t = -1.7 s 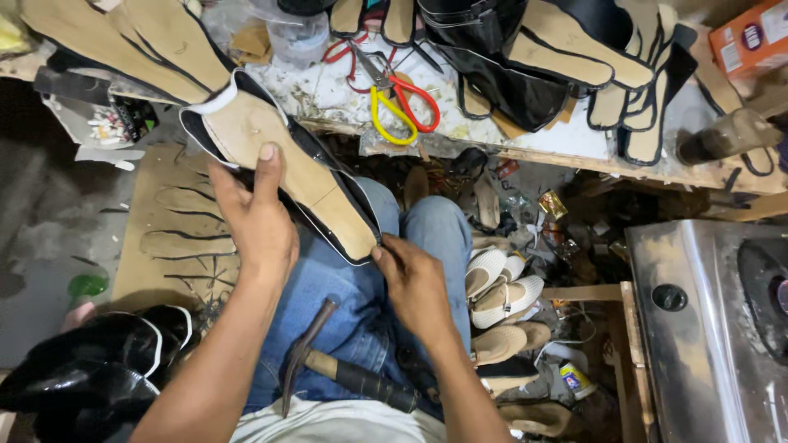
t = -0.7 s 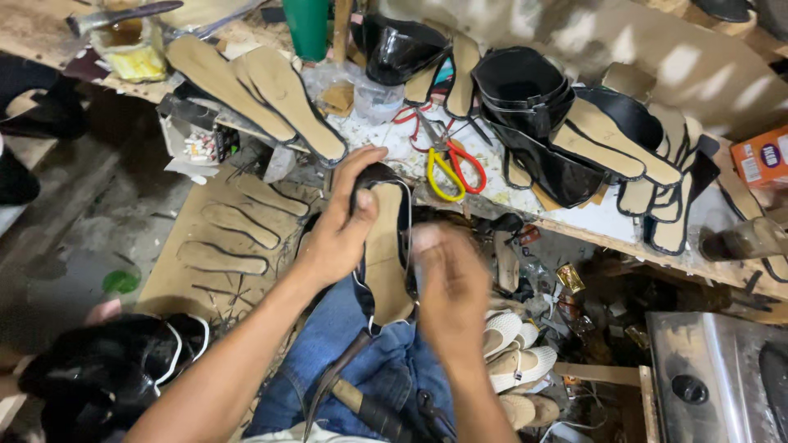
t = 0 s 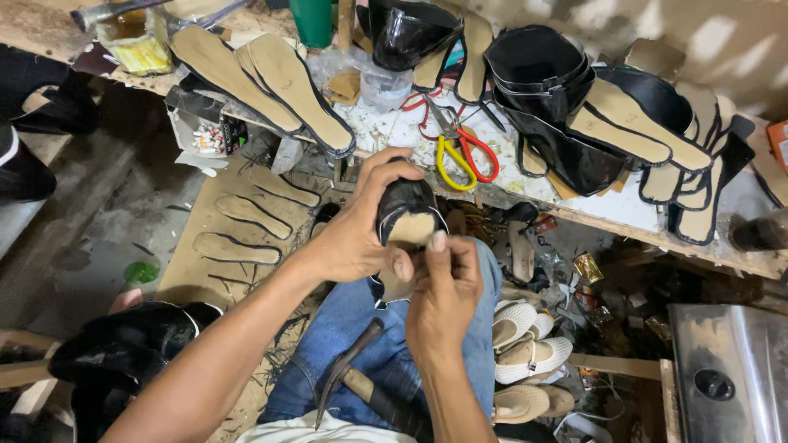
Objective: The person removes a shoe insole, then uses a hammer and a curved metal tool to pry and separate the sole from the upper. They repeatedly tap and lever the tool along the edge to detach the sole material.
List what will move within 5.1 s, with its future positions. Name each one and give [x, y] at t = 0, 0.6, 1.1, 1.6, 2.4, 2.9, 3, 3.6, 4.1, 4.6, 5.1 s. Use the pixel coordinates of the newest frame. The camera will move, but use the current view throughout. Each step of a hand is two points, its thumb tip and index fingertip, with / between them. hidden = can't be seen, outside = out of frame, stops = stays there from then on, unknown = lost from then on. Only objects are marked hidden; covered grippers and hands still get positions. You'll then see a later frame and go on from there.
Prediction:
black patent shoe on a wooden last: [406, 234] [413, 242] [471, 243] [470, 261] outside outside outside [569, 319] [366, 262] [366, 276] [352, 272]
dark metal lasting pincers: [451, 422] [451, 422] [451, 422] [451, 422] [451, 422] [451, 422] [451, 422] [451, 422] [443, 409] [430, 244] [394, 250]
left hand: [412, 278]/[414, 170] [433, 235]/[433, 165] [400, 206]/[413, 165] [459, 279]/[454, 239] [337, 225]/[347, 224] [344, 226]/[353, 222] [343, 229]/[352, 225] [510, 311]/[507, 268] [381, 247]/[374, 192] [383, 231]/[385, 205] [368, 222]/[369, 196]
right hand: [440, 242]/[434, 244] [452, 211]/[463, 241] [486, 308]/[510, 274] [460, 351]/[506, 304] outside outside outside [628, 374]/[611, 348] [442, 409]/[455, 398] [403, 249]/[402, 246] [386, 261]/[395, 235]

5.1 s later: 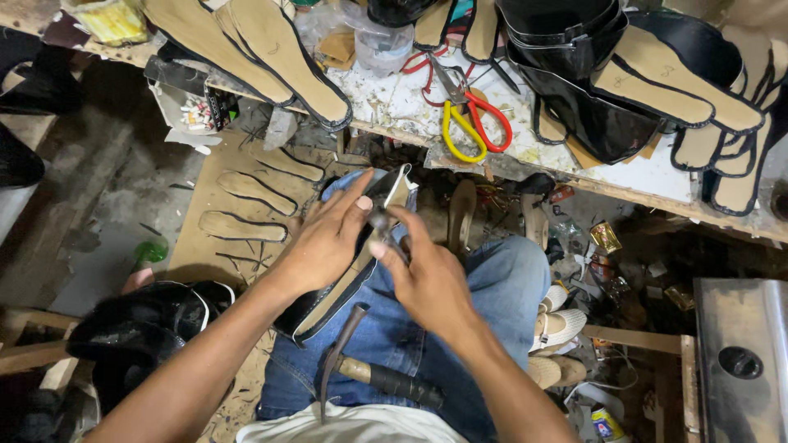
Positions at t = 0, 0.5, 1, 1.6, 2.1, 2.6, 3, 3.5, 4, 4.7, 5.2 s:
dark metal lasting pincers: [392, 236] [403, 219] [388, 211] [385, 212] [394, 205] [398, 206] [394, 206] [416, 195] [423, 171] [398, 179] [428, 166]
left hand: [363, 203]/[365, 172] [362, 203]/[363, 183] [362, 203]/[354, 185] [360, 191]/[371, 196] [372, 199]/[368, 186] [369, 195]/[368, 187] [367, 184]/[379, 176] [377, 186]/[380, 182] [383, 190]/[383, 177] [382, 194]/[377, 188] [378, 190]/[385, 177]
right hand: [384, 247]/[394, 216] [420, 240]/[420, 207] [409, 226]/[409, 211] [395, 227]/[402, 218] [389, 224]/[404, 229] [416, 225]/[422, 223] [397, 221]/[406, 219] [416, 214]/[421, 207] [397, 189]/[407, 176] [401, 191]/[413, 171] [393, 187]/[404, 178]

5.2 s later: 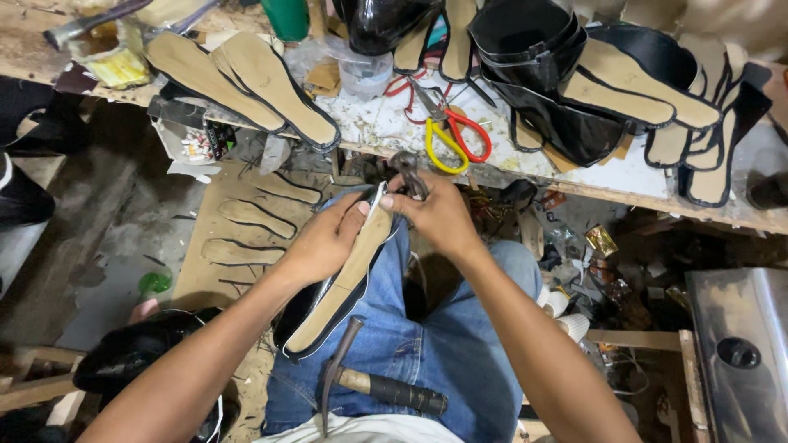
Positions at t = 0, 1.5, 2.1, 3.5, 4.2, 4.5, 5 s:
black patent shoe on a wooden last: [341, 276] [394, 225] [389, 224] [395, 241] [404, 245] [389, 251] [424, 260]
dark metal lasting pincers: [412, 180] [430, 186] [418, 171] [435, 201] [435, 211] [419, 222] [447, 248]
left hand: [368, 204]/[375, 193] [401, 174]/[419, 151] [389, 171]/[396, 141] [398, 182]/[411, 148] [399, 196]/[414, 162] [396, 191]/[416, 173] [414, 240]/[429, 196]
right hand: [382, 201]/[393, 193] [464, 195]/[458, 177] [464, 196]/[463, 180] [462, 223]/[460, 205] [449, 230]/[458, 223] [445, 248]/[447, 238] [432, 268]/[457, 303]

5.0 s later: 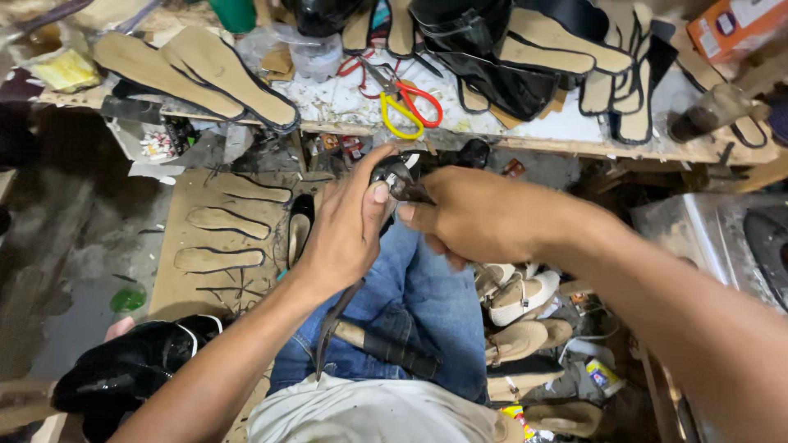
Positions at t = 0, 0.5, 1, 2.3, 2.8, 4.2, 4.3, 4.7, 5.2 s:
black patent shoe on a wooden last: [388, 203] [359, 207] [422, 177] [441, 231] [438, 235] [454, 189] [439, 167] [444, 174] [398, 180]
cobbler's hammer with black-wrapped handle: [368, 341] [368, 341] [355, 341] [500, 207] [506, 235] [510, 237] [519, 234] [678, 276] [543, 202]
dark metal lasting pincers: [406, 187] [381, 200] hidden [452, 314] stops
left hand: [376, 184]/[384, 145] [352, 169]/[363, 145] [424, 131]/[433, 112] [461, 193]/[463, 172] [468, 210]/[464, 179] [453, 167]/[450, 143] [442, 156]/[432, 126] [494, 175]/[488, 134] [457, 177]/[450, 136]
right hand: [395, 205]/[422, 238] [389, 221]/[397, 211] [374, 359]/[383, 344] [500, 217]/[494, 212] [488, 258]/[493, 239] [505, 257]/[478, 256] [526, 251]/[488, 242] [657, 227]/[602, 268] [515, 234]/[516, 223]

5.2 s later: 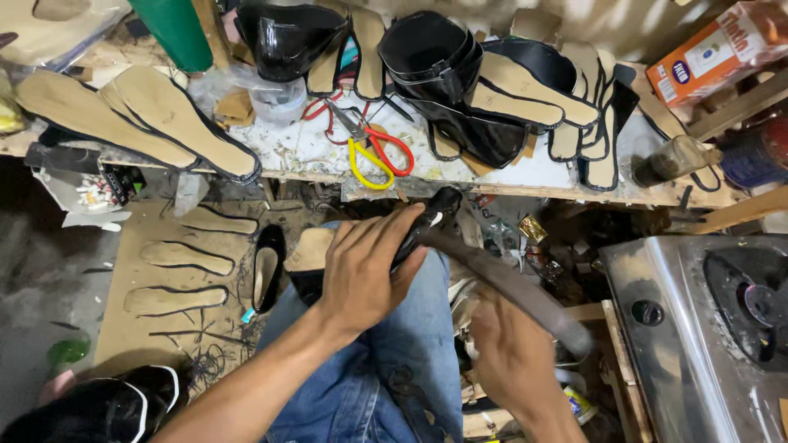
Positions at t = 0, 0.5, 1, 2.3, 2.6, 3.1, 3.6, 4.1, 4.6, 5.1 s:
black patent shoe on a wooden last: [363, 250] [329, 236] [354, 297] [376, 327] [362, 311] [304, 249] [341, 306] [357, 307] [328, 295] [318, 290]
cobbler's hammer with black-wrapped handle: [511, 302] [408, 257] [353, 410] [347, 428] stops
dark metal lasting pincers: [412, 404] [412, 404] hidden hidden hidden [435, 371] [385, 339] [386, 321] [366, 297] [354, 295]
left hand: [425, 245]/[417, 206] [288, 228]/[315, 178] [383, 309]/[369, 249] [323, 219]/[360, 197] [303, 200]/[368, 211] [271, 189]/[304, 197] [333, 300]/[354, 255] [348, 292]/[368, 264] [334, 292]/[340, 261] [318, 279]/[334, 255]
right hand: [485, 311]/[485, 297] [413, 273]/[376, 305] [353, 407]/[365, 390] [427, 386]/[433, 343] [422, 345]/[414, 358] [422, 371]/[435, 365] [359, 336]/[351, 343] [386, 341]/[405, 327] [383, 329]/[390, 313] [375, 303]/[371, 279]

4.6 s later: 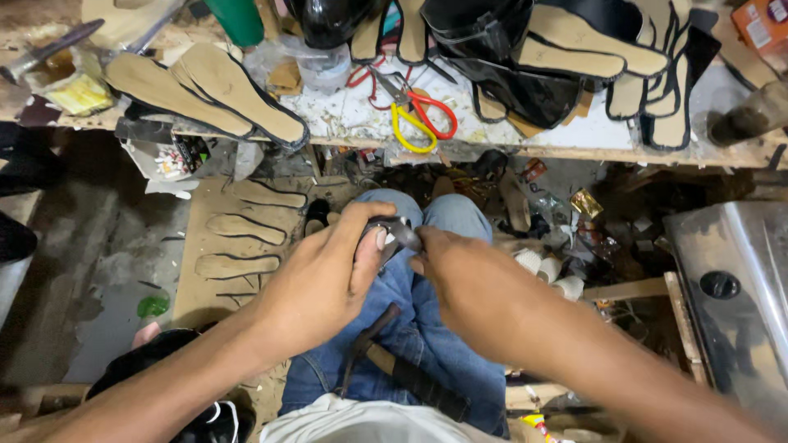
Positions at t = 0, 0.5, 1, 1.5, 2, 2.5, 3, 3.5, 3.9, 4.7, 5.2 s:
black patent shoe on a wooden last: [373, 244] [363, 241] [352, 242] [342, 249] [326, 264] [372, 221] [386, 217] [389, 222] [390, 223] [343, 247] [444, 241]
dark metal lasting pincers: [409, 239] [397, 239] [381, 248] [367, 254] [343, 281] [376, 253] [375, 267] [383, 274] [379, 274] [455, 86] [455, 86]
left hand: [378, 240]/[384, 212] [363, 229]/[379, 210] [352, 229]/[369, 206] [342, 243]/[356, 219] [322, 269]/[334, 234] [353, 242]/[359, 211] [352, 264]/[351, 230] [357, 269]/[350, 234] [359, 262]/[355, 232] [379, 218]/[361, 155] [467, 216]/[448, 159]
right hand: [425, 278]/[433, 264] [418, 255]/[414, 232] [381, 255]/[392, 244] [377, 262]/[376, 243] [365, 294]/[361, 271] [407, 269]/[400, 239] [402, 293]/[392, 269] [385, 294]/[393, 295] [380, 290]/[386, 284] [423, 143]/[421, 133] [478, 211]/[472, 196]

